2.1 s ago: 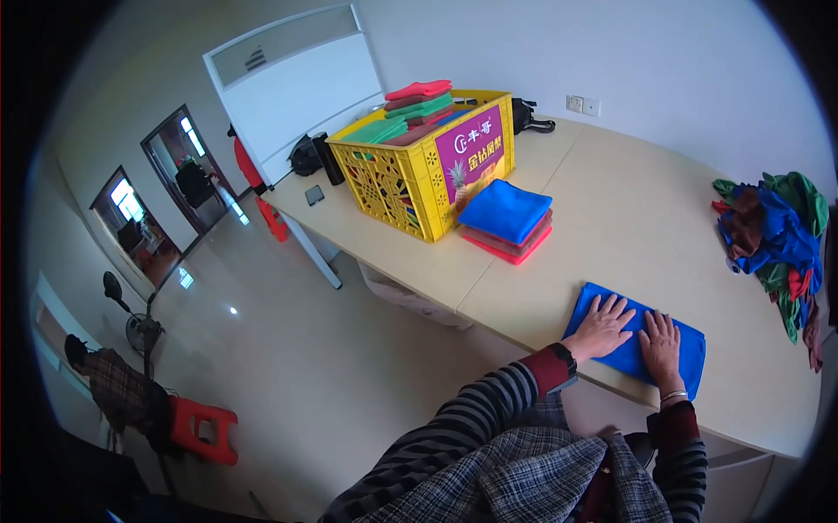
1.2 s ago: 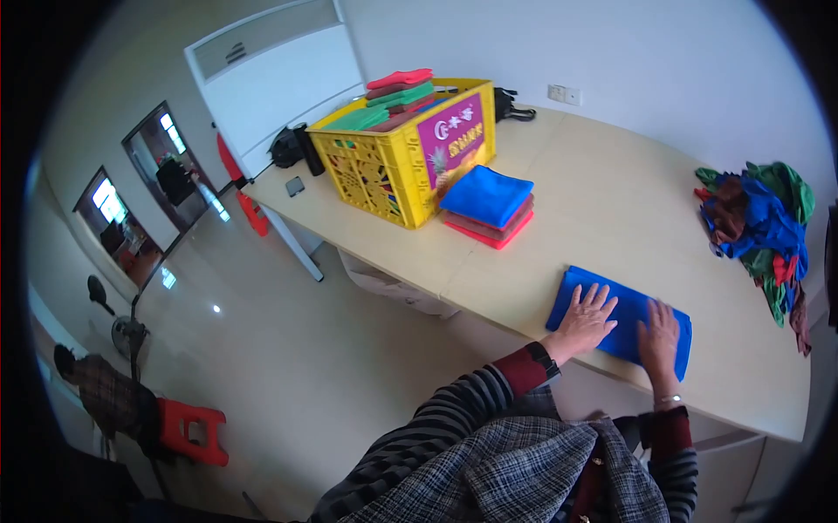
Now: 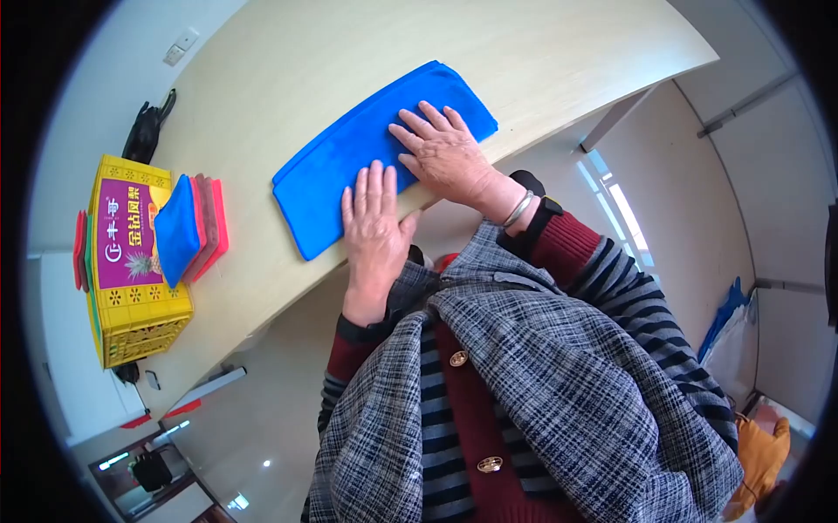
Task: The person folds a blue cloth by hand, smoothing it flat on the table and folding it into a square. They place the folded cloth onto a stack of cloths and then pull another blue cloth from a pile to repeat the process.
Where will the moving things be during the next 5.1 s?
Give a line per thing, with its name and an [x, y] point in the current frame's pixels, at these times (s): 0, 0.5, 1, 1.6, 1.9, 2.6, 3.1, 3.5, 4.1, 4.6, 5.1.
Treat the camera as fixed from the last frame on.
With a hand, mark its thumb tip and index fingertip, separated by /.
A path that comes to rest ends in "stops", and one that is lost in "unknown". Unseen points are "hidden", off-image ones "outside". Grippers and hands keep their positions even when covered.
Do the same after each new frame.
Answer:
blue cloth: [380, 150] [380, 150] [380, 150] [380, 150] [379, 154] [347, 176] [356, 150] [390, 138] [392, 135] [390, 139] [397, 143]
left hand: [417, 209]/[390, 168] [384, 263]/[386, 235] outside/[518, 513] [271, 222]/[263, 232] [299, 195]/[282, 212] [245, 191]/[254, 174] [299, 118]/[301, 120] [402, 102]/[395, 112] [413, 92]/[405, 107] [372, 155]/[357, 124] [347, 142]/[330, 116]
right hand: [406, 154]/[395, 123] [464, 116]/[467, 82] [540, 135]/[551, 103] [412, 148]/[394, 118] [359, 148]/[350, 112] [324, 168]/[321, 139] [366, 220]/[349, 190] [398, 247]/[386, 222] [404, 241]/[388, 219] [406, 244]/[380, 211] [361, 171]/[353, 137]

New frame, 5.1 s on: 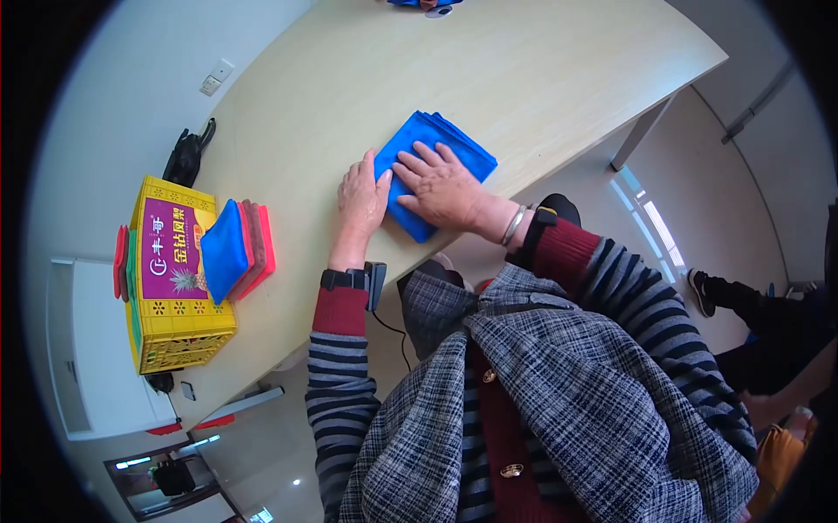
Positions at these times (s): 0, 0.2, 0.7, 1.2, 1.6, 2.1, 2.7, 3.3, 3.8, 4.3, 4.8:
blue cloth: [432, 173] [429, 173] [431, 187] [442, 190] [435, 192] [433, 198] [419, 182] [421, 190] stops
left hand: [387, 173]/[370, 149] [375, 186]/[359, 168] [390, 207]/[376, 189] [423, 177]/[401, 148] [463, 215]/[438, 173] [460, 239]/[441, 196] [424, 205]/[404, 178] [418, 208]/[392, 181] [413, 178]/[392, 156] [408, 181]/[383, 160] [392, 210]/[364, 188]
right hand: [401, 199]/[392, 169] [415, 194]/[400, 167] [416, 208]/[400, 172] [433, 179]/[430, 138] [436, 173]/[430, 141] [430, 165]/[418, 141] [410, 190]/[405, 159] [420, 177]/[420, 142] [414, 181]/[407, 148] [423, 172]/[421, 138] [452, 162]/[451, 131]

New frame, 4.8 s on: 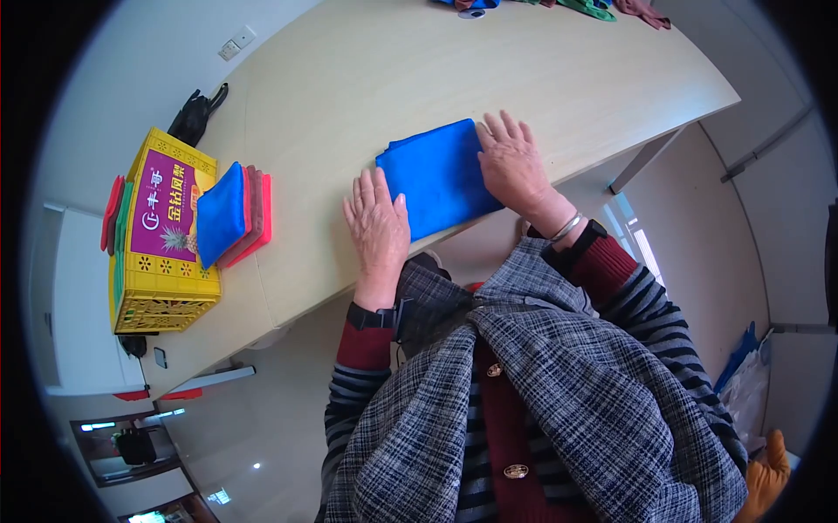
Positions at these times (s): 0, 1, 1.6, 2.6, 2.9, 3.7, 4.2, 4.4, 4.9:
blue cloth: [439, 178] [439, 178] [439, 178] [437, 179] [427, 189] [428, 187] [428, 187] [427, 184] [407, 168]
left hand: [406, 192]/[381, 167] [400, 222]/[379, 196] [448, 235]/[429, 197] [419, 233]/[424, 203] [361, 209]/[356, 185] [403, 230]/[367, 202] [438, 239]/[428, 192] [441, 235]/[437, 190] [390, 183]/[373, 167]
right hand: [472, 155]/[475, 126] [492, 158]/[493, 129] [430, 144]/[421, 119] [431, 139]/[428, 118] [470, 165]/[469, 144] [431, 156]/[423, 124] [437, 185]/[428, 150] [463, 218]/[445, 172] [463, 148]/[452, 118]

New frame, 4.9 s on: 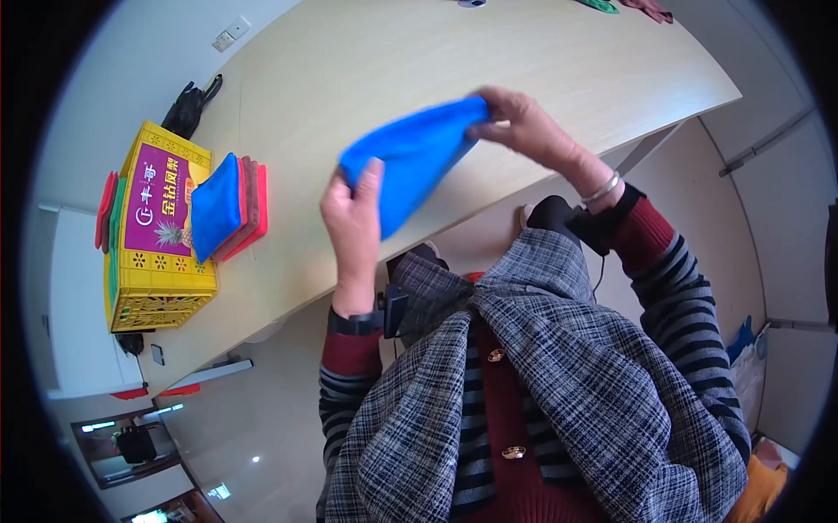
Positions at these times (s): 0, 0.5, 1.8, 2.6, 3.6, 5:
blue cloth: [409, 157] [419, 175] [433, 168] [424, 165] [425, 167] [410, 164]
left hand: [391, 172]/[374, 155] [360, 172]/[346, 158] [423, 109]/[412, 110] [417, 108]/[409, 112] [407, 111]/[396, 116] [368, 164]/[343, 149]
right hand: [467, 136]/[456, 106] [423, 130]/[420, 105] [477, 130]/[482, 123] [418, 108]/[423, 105] [444, 139]/[458, 143] [407, 132]/[411, 108]

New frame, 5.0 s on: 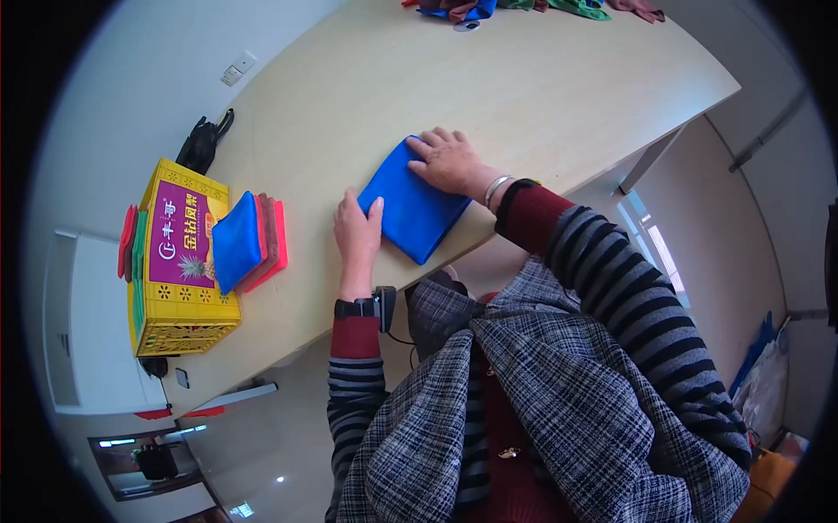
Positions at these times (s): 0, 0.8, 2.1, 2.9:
blue cloth: [416, 199] [358, 124] [406, 203] [404, 209]
left hand: [377, 201]/[353, 187] [367, 172]/[355, 143] [402, 230]/[388, 204] [439, 237]/[414, 203]
right hand: [411, 169]/[413, 143] [459, 149]/[466, 131] [416, 173]/[411, 142] [406, 190]/[401, 161]

